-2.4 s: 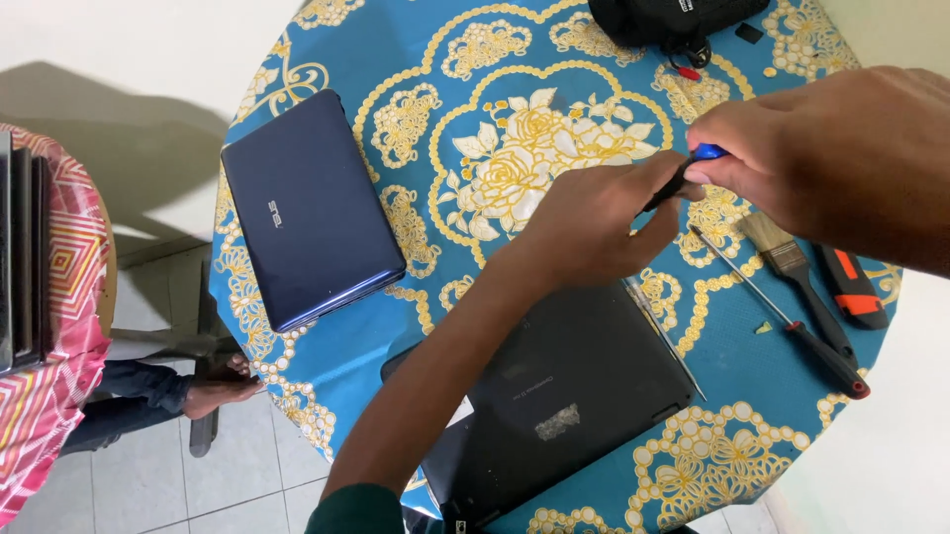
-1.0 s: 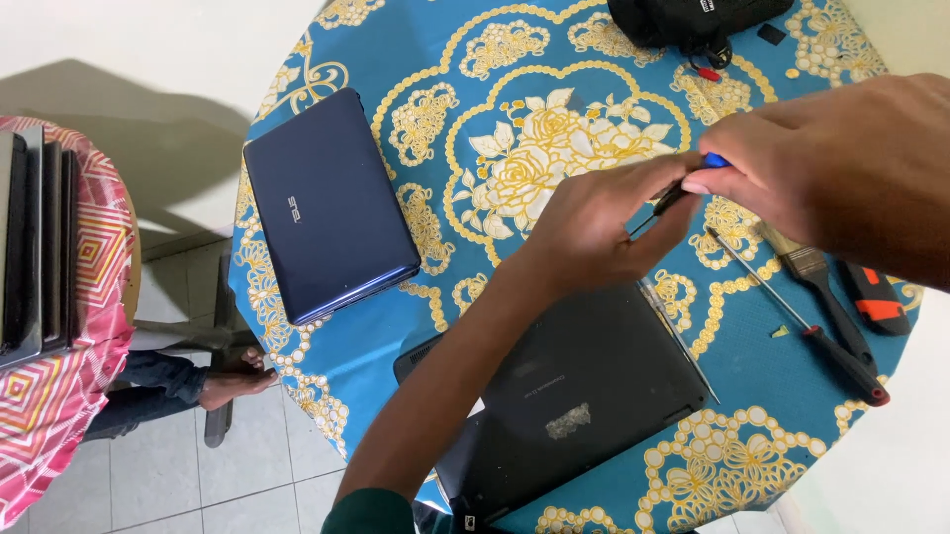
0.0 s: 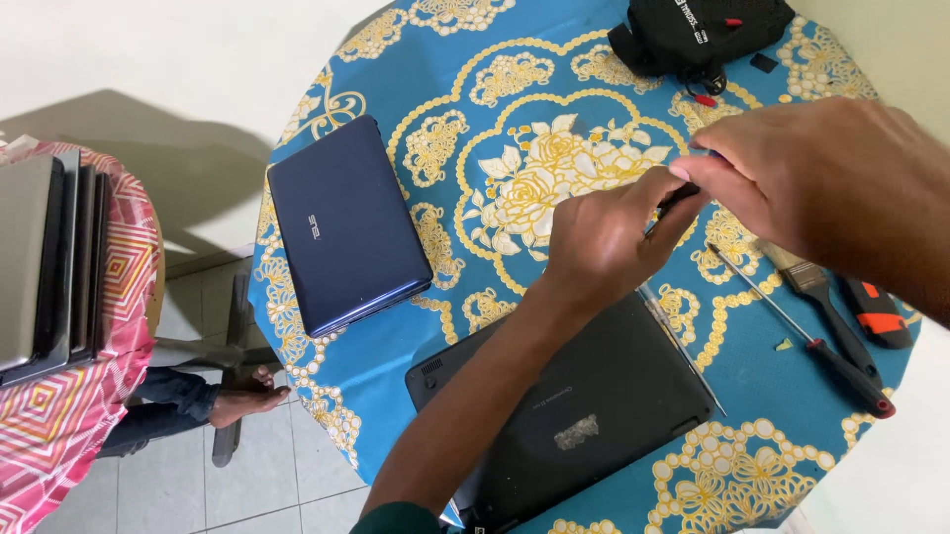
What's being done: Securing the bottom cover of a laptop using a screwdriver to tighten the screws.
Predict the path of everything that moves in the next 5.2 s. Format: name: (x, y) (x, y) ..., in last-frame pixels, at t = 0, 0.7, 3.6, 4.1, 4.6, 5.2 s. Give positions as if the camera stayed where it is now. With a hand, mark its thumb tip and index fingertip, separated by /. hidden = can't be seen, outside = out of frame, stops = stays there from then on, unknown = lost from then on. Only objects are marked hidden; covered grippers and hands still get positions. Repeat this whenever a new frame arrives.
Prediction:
screwdriver with black handle and blue cap: (668, 202) (664, 216) hidden (628, 228) (641, 208) (658, 200)
right hand: (693, 176)/(718, 164) (675, 208)/(746, 167) unknown

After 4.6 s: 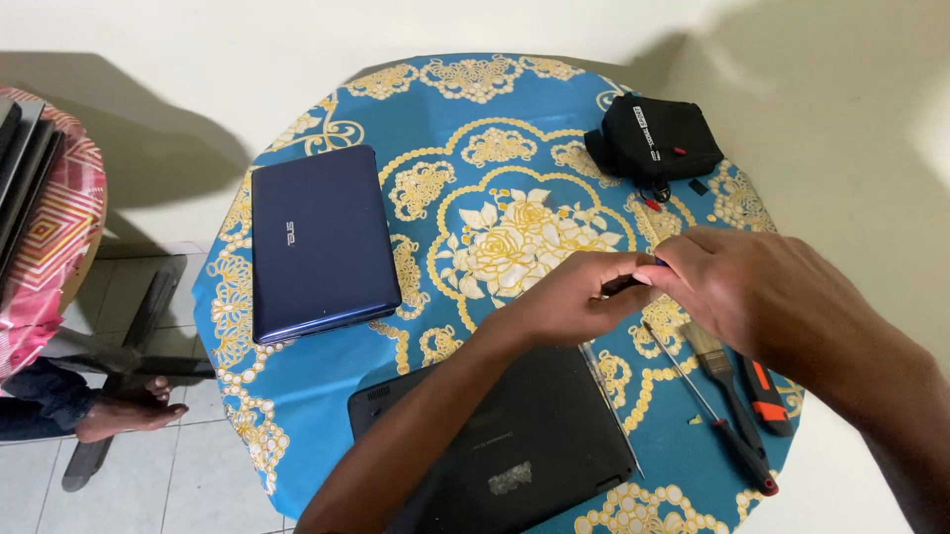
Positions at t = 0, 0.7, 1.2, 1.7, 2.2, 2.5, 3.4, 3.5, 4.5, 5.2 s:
screwdriver with black handle and blue cap: (615, 285) (627, 281) (613, 294) (613, 280) (613, 270) (625, 295) (623, 298) (626, 298) hidden (684, 513)
left hand: (658, 293)/(657, 298) (645, 287)/(648, 279) (638, 293)/(633, 272) (613, 279)/(619, 278) (629, 285)/(645, 257) (652, 311)/(658, 283) (645, 304)/(644, 292) (644, 305)/(638, 302) outside/(371, 468) outside/(384, 498)
right hand: (652, 293)/(676, 284) (660, 288)/(654, 256) (643, 288)/(669, 265) unknown

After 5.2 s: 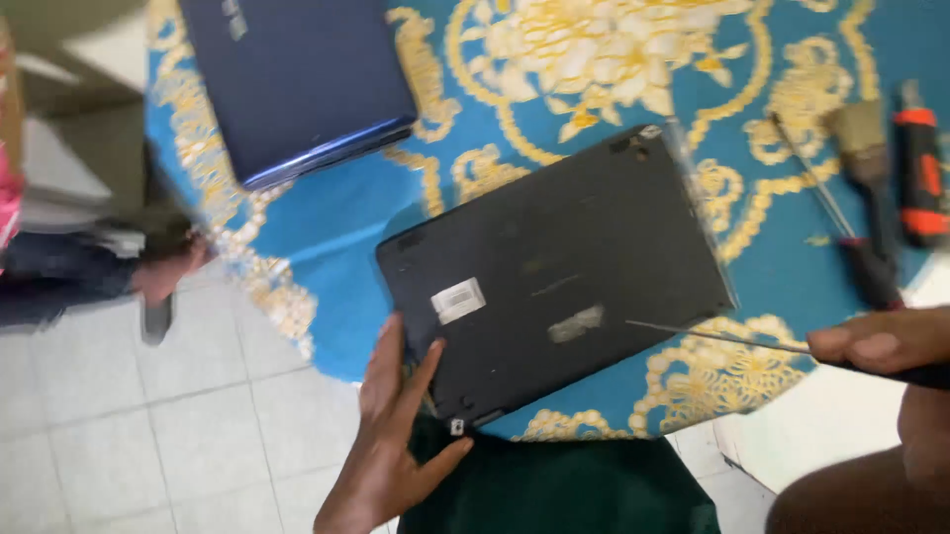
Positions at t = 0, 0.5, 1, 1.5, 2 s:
screwdriver with black handle and blue cap: (819, 353) outside (920, 328) (796, 360) (803, 328)
left hand: (474, 436)/(441, 342) (398, 386)/(401, 344) (446, 421)/(433, 352) (463, 430)/(442, 398) (431, 455)/(437, 410)
right hand: (915, 415)/(878, 351) outside (878, 309)/(870, 292) (734, 305)/(752, 286) (756, 263)/(760, 291)

